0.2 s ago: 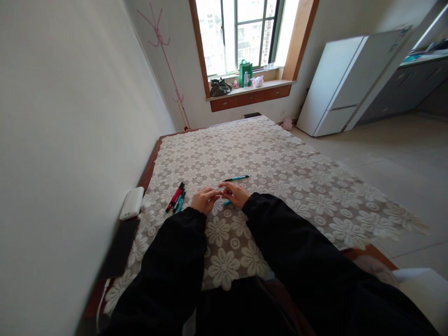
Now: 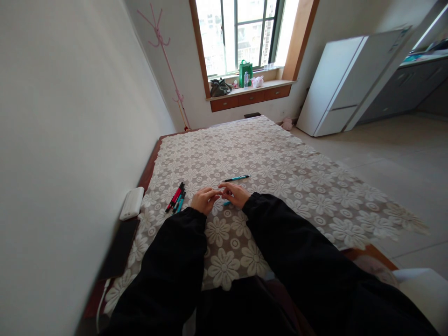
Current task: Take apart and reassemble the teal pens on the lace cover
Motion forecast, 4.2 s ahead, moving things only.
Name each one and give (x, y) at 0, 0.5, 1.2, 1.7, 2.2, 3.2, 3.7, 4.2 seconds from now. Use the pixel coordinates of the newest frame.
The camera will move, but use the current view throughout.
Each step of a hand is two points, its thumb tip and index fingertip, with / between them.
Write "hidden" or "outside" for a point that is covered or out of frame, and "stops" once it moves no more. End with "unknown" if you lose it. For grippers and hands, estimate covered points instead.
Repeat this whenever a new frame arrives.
teal pen (barrel): (227, 203) (227, 203) (227, 192) (227, 194) (226, 196) (226, 187) (226, 187) (223, 191)
left hand: (218, 196)/(222, 194) (214, 192)/(218, 191) (215, 194)/(219, 193) (217, 196)/(221, 194) (221, 198)/(220, 193) (200, 183)/(205, 183) (210, 186)/(210, 185) (211, 186)/(210, 185)
right hand: (223, 196)/(218, 189) (226, 193)/(224, 188) (228, 193)/(226, 192) (225, 196)/(224, 194) (225, 197)/(223, 195) (223, 187)/(224, 185) (223, 187)/(225, 185) (221, 192)/(222, 190)

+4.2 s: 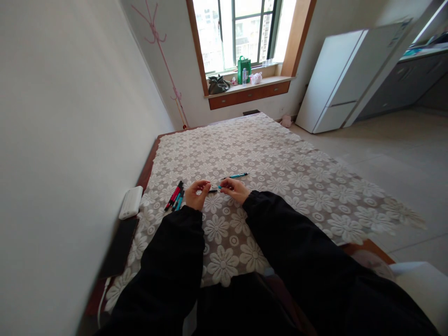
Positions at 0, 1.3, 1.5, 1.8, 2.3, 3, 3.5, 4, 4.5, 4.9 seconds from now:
teal pen (barrel): (222, 189) (222, 189) (222, 188) (222, 188) (222, 188) (225, 190) (227, 189) (231, 188) (229, 184) (230, 184)
black pen grip section: (213, 192) (213, 192) (213, 192) (213, 192) (213, 192) (212, 192) (211, 191) (210, 185) stops
thin pen refill: (214, 186) (215, 187) (215, 187) (215, 187) (216, 187) (218, 188) (226, 176) (222, 179) stops
left hand: (209, 184)/(209, 183) (210, 184)/(209, 183) (210, 184)/(209, 183) (208, 182)/(207, 182) (211, 185)/(211, 184) (216, 187)/(215, 186) (211, 194)/(215, 189) (210, 188)/(212, 185) stops
right hand: (220, 190)/(221, 188) (221, 190)/(221, 189) (221, 191)/(221, 189) (222, 190)/(221, 188) (222, 191)/(221, 189) (221, 193)/(220, 188) (225, 183)/(226, 182) (225, 181)/(225, 177) (224, 184)/(226, 185) (227, 185)/(226, 185)

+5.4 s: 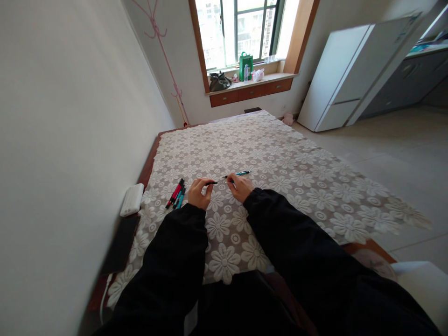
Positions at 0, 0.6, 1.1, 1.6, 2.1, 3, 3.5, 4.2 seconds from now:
left hand: (211, 185)/(214, 183) (214, 187)/(217, 184) (218, 189)/(219, 186) stops

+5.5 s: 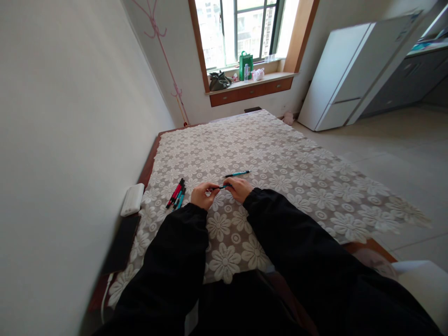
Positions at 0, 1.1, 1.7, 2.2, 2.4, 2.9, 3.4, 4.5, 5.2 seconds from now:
teal pen (barrel): (225, 187) (225, 188) (225, 188) (225, 187) (224, 187) (222, 187) (223, 188) (223, 181) (239, 179)
black pen grip section: (218, 188) (217, 188) (217, 188) (216, 187) (216, 187) (215, 187) (216, 187) (212, 184) (229, 180)
left hand: (218, 190)/(218, 187) (218, 190)/(218, 187) (218, 190)/(218, 187) (218, 189)/(218, 186) (217, 189)/(218, 186) (218, 189)/(218, 186) (218, 189)/(218, 186) (214, 185)/(213, 183) (190, 187)/(191, 182)
right hand: (226, 188)/(223, 186) (225, 191)/(222, 186) (223, 189)/(223, 188) (223, 189)/(224, 187) (224, 188)/(226, 189) (223, 188)/(227, 190) (223, 189)/(226, 190) (234, 172)/(229, 178) (247, 173)/(244, 173)

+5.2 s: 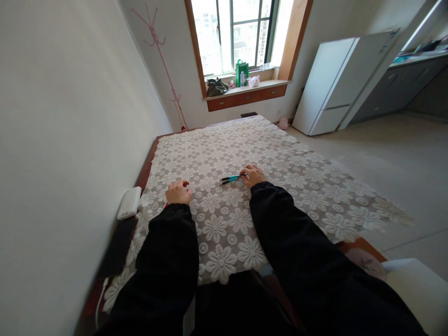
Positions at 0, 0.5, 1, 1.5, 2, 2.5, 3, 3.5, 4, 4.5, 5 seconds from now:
teal pen with black grip: hidden hidden hidden hidden (215, 176) (223, 192) (225, 191) (221, 187) stops
left hand: (188, 189)/(188, 185) (185, 192)/(188, 188) (188, 192)/(190, 188) (194, 183)/(193, 180) (206, 187)/(202, 184) (214, 196)/(212, 192) (215, 195)/(212, 192) (211, 191)/(209, 189) (209, 189)/(209, 186) (213, 191)/(212, 189) (215, 193)/(213, 191)
right hand: (243, 176)/(240, 176) (243, 176)/(241, 176) (243, 176)/(242, 176) (243, 175)/(241, 173) (229, 180)/(227, 177) (221, 238)/(211, 226) (204, 317)/(185, 308) (227, 185)/(228, 186) (224, 186)/(228, 186) (225, 183)/(233, 189) (224, 183)/(237, 194)

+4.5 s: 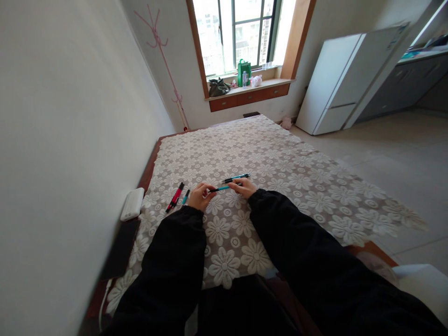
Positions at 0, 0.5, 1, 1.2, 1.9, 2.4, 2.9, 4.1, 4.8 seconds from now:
teal pen with black grip: (223, 189) (223, 191) (223, 193) (221, 193) (231, 194) (231, 194) (231, 197) (231, 192) (231, 192)
left hand: (216, 193)/(215, 190) (218, 195)/(216, 193) (216, 194)/(217, 197) (214, 194)/(214, 200) (220, 198)/(220, 198) (220, 198)/(221, 202) (221, 196)/(217, 208) (222, 198)/(222, 196) (221, 198)/(222, 198)
right hand: (227, 185)/(236, 191) (227, 184)/(239, 196) (225, 186)/(238, 195) (224, 188)/(236, 195) (222, 191)/(235, 200) (222, 192)/(233, 202) (221, 196)/(233, 204) (221, 191)/(229, 201) (220, 193)/(228, 201)

